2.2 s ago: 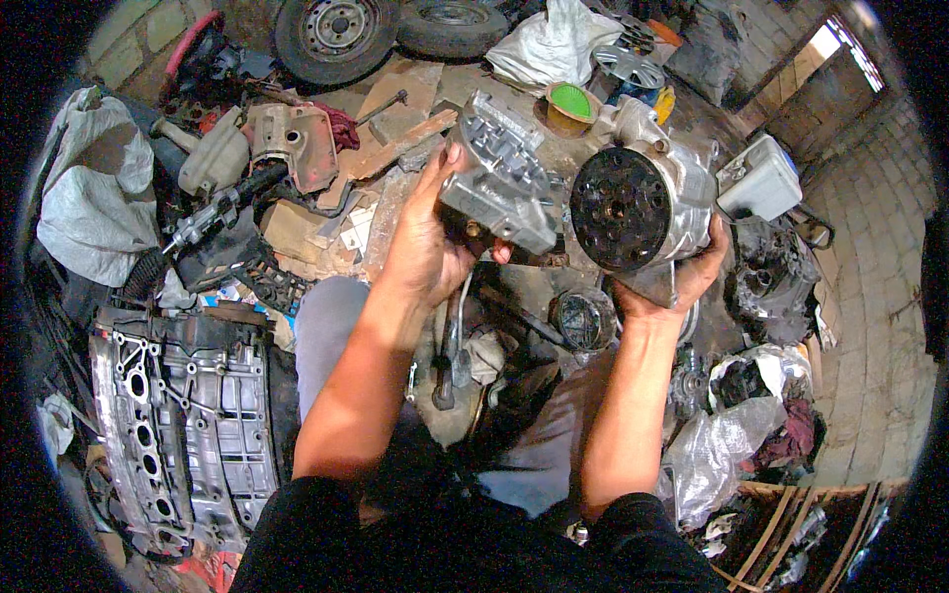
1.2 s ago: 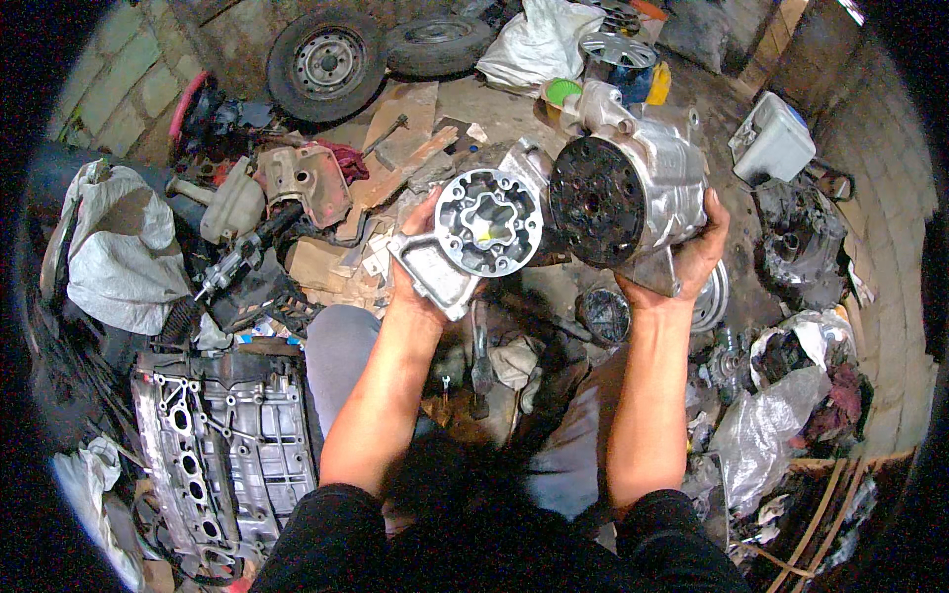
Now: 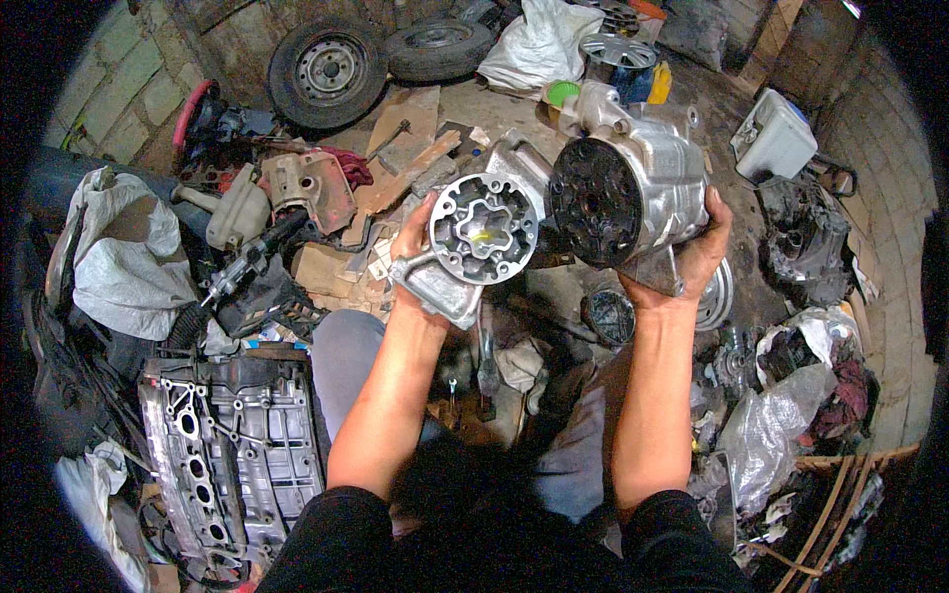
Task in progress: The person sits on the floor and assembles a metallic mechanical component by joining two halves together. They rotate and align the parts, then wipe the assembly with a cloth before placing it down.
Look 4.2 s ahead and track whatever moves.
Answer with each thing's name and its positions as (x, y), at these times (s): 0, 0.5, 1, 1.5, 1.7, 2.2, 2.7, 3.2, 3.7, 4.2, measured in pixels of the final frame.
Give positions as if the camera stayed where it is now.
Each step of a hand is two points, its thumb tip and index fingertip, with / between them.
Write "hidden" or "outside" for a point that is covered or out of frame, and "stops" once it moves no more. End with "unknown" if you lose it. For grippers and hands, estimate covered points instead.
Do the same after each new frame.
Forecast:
silver compressor body: (630, 190) (632, 184) (634, 183) (633, 181) (632, 178) (632, 178) (632, 190) (604, 195) (585, 193) (581, 196)
silver compressor end cover: (477, 234) (487, 212) (496, 225) (518, 239) (521, 242) (518, 231) (491, 221) (501, 232) stops
left hand: (417, 199)/(456, 187) (429, 193)/(480, 179) (443, 209)/(486, 174) (460, 277)/(506, 187) (533, 300)/(515, 186) (552, 279)/(516, 192) (444, 192)/(503, 183) (454, 185)/(510, 222) (455, 180)/(509, 221) (457, 181)/(509, 236)
right hand: (716, 188)/(668, 154) (711, 189)/(669, 153) (714, 190)/(677, 158) (711, 188)/(674, 156) (713, 187)/(674, 154) (712, 186)/(672, 158) (716, 197)/(678, 165) (683, 192)/(651, 175) (660, 192)/(634, 174) (654, 198)/(632, 159)

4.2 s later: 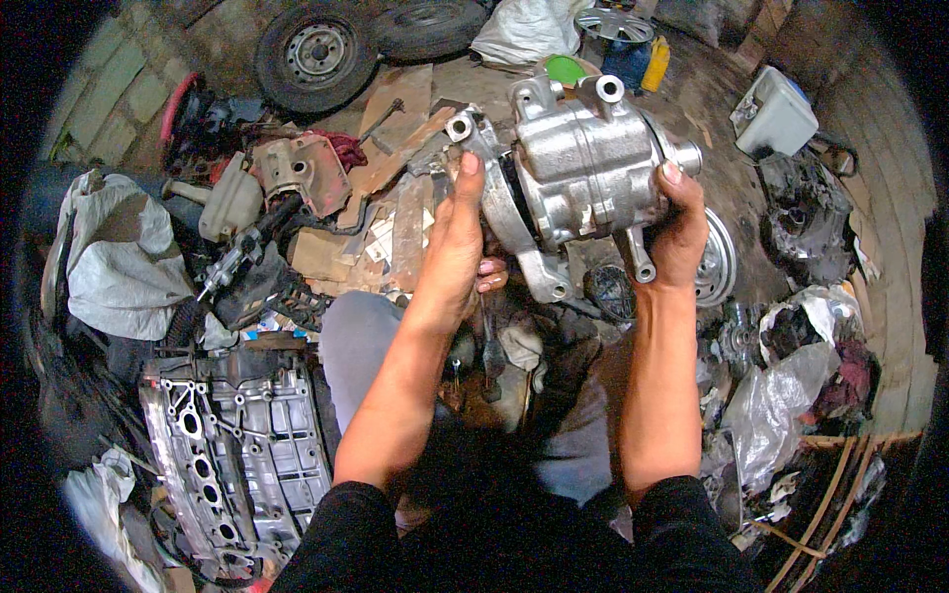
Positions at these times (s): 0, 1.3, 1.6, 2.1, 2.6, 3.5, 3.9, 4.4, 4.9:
silver compressor body: (590, 168) (606, 164) (600, 171) (606, 175) (597, 172) (626, 175) (634, 169) (620, 173) (601, 179)
silver compressor end cover: (504, 205) (508, 213) (505, 218) (514, 214) (506, 208) (504, 219) (515, 214) (501, 213) (484, 219)
left hand: (458, 153)/(515, 211) (467, 183)/(493, 208) (467, 192)/(481, 210) (491, 207)/(486, 210) (483, 203)/(488, 207) (446, 201)/(473, 210) (472, 212)/(481, 199) (470, 207)/(468, 188) (444, 200)/(461, 196)
right hand: (667, 169)/(642, 130) (688, 173)/(646, 139) (686, 181)/(646, 148) (695, 194)/(648, 149) (680, 188)/(637, 148) (708, 177)/(647, 129) (709, 183)/(651, 134) (707, 191)/(651, 134) (694, 193)/(641, 144)

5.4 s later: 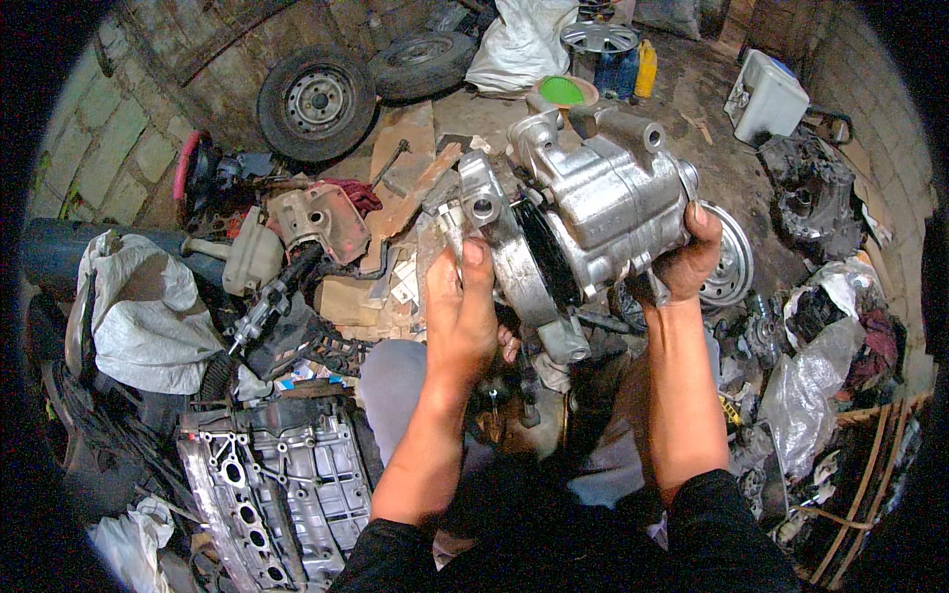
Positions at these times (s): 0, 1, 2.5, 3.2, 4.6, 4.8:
silver compressor body: (608, 203) (557, 205) (570, 214) (540, 206) (502, 189) (519, 189)
silver compressor end cover: (512, 259) (469, 271) (500, 237) (468, 231) (526, 239) (536, 234)
left hand: (466, 229)/(489, 238) (414, 238)/(471, 249) (449, 219)/(476, 201) (452, 209)/(490, 206) (442, 175)/(501, 165) (464, 169)/(516, 163)
right hand: (698, 209)/(647, 170) (648, 211)/(623, 140) (618, 185)/(588, 186) (541, 220)/(585, 167) (540, 174)/(534, 155) (561, 177)/(548, 162)

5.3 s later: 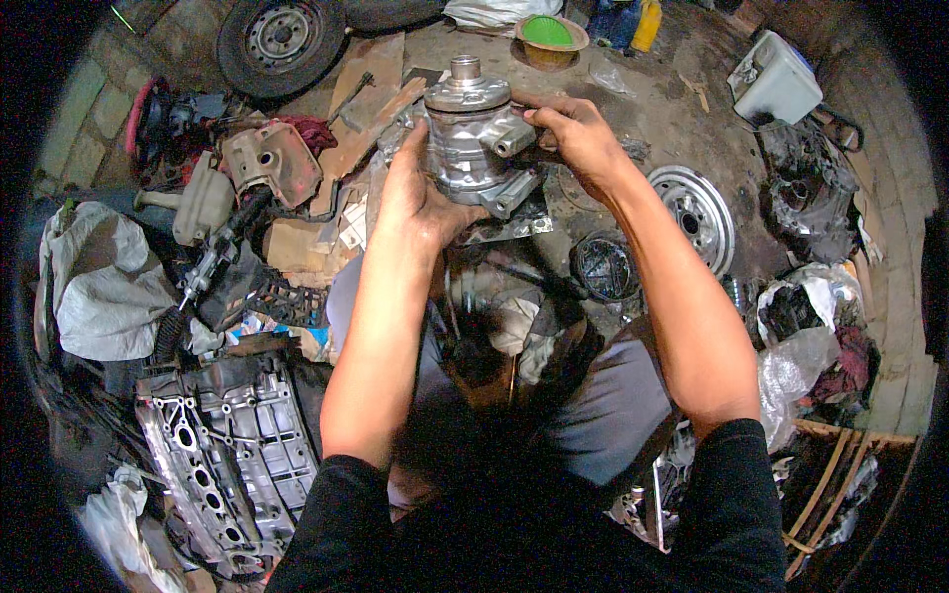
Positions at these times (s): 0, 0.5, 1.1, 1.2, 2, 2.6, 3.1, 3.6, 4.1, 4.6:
silver compressor body: (474, 133) (488, 137) (490, 155) (491, 154) (480, 157) (475, 160) (474, 161) (480, 169) (485, 166) (485, 161)
silver compressor end cover: (486, 187) (488, 190) (482, 211) (483, 209) (467, 212) (462, 213) (448, 212) (470, 219) (485, 215) (476, 211)
left hand: (422, 115)/(468, 116) (405, 144)/(458, 179) (455, 99)/(458, 90) (458, 103)/(462, 91) (493, 181)/(473, 95) (456, 199)/(451, 98) (413, 66)/(441, 76) (454, 60)/(422, 60) (463, 86)/(451, 77) (494, 62)/(507, 94)
right hand: (532, 115)/(520, 103) (546, 124)/(531, 107) (540, 142)/(535, 129) (541, 144)/(535, 129) (479, 38)/outside (435, 52)/(454, 46) (471, 41)/(443, 29) (427, 69)/outside (422, 27)/outside (709, 129)/(725, 86)

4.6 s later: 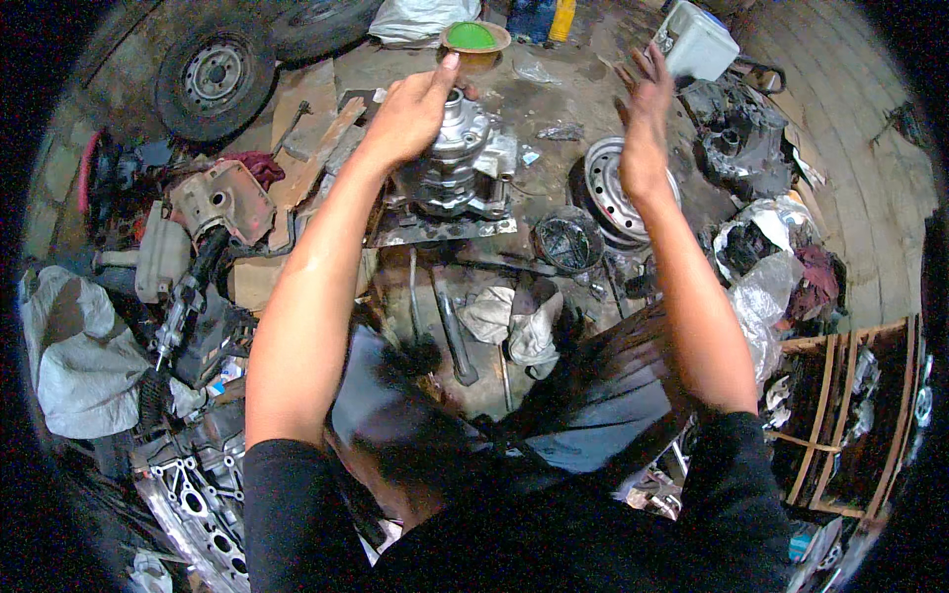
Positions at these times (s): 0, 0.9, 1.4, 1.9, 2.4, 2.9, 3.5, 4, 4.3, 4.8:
dirty white cloth: (513, 322) (530, 330) (566, 366) (557, 354) (574, 311) (580, 291) (576, 287) (571, 288) (594, 296) (576, 327)
long thin metal bolt: hidden hidden hidden hidden hidden hidden (554, 240) (518, 278) (530, 282) (532, 288)
left hand: (454, 58)/(461, 89) (501, 302)/(511, 281) (571, 321)/(563, 292) (552, 301)/(546, 285) (542, 282)/(541, 276) (538, 258)/(535, 257) (564, 241)/(557, 238) (523, 300)/(519, 285) (532, 299)/(529, 287) (539, 323)/(531, 294)
right hand: (645, 84)/(650, 51) (534, 313)/(542, 305) (597, 276)/(590, 286) (546, 307)/(555, 279) (592, 296)/(595, 299) (583, 299)/(589, 307) (584, 285)/(587, 296) (591, 276)/(582, 277) (628, 269)/(616, 269) (599, 290)/(589, 288)

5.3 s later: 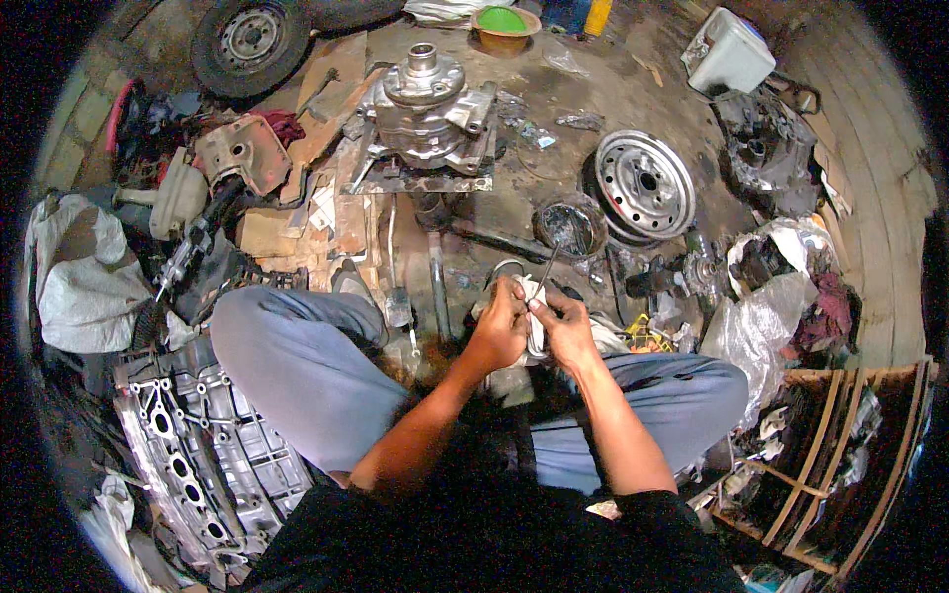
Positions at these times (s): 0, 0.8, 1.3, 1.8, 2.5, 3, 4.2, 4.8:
dirty white cloth: (522, 323) (601, 274) (537, 283) (548, 327) (578, 307) (514, 291) (517, 319) (544, 311)
left hand: (523, 312)/(517, 290) (527, 304)/(518, 294) (512, 300)/(506, 286) (544, 315)/(549, 306) (546, 336)/(538, 325) (479, 267)/(508, 260) (480, 257)/(506, 276) (516, 279)/(524, 270)
right hand: (530, 303)/(528, 302) (668, 253)/(650, 247) (531, 307)/(534, 295) (574, 268)/(563, 272) (628, 258)/(627, 249) (536, 284)/(541, 272) (535, 289)/(530, 305) (563, 286)/(549, 292)

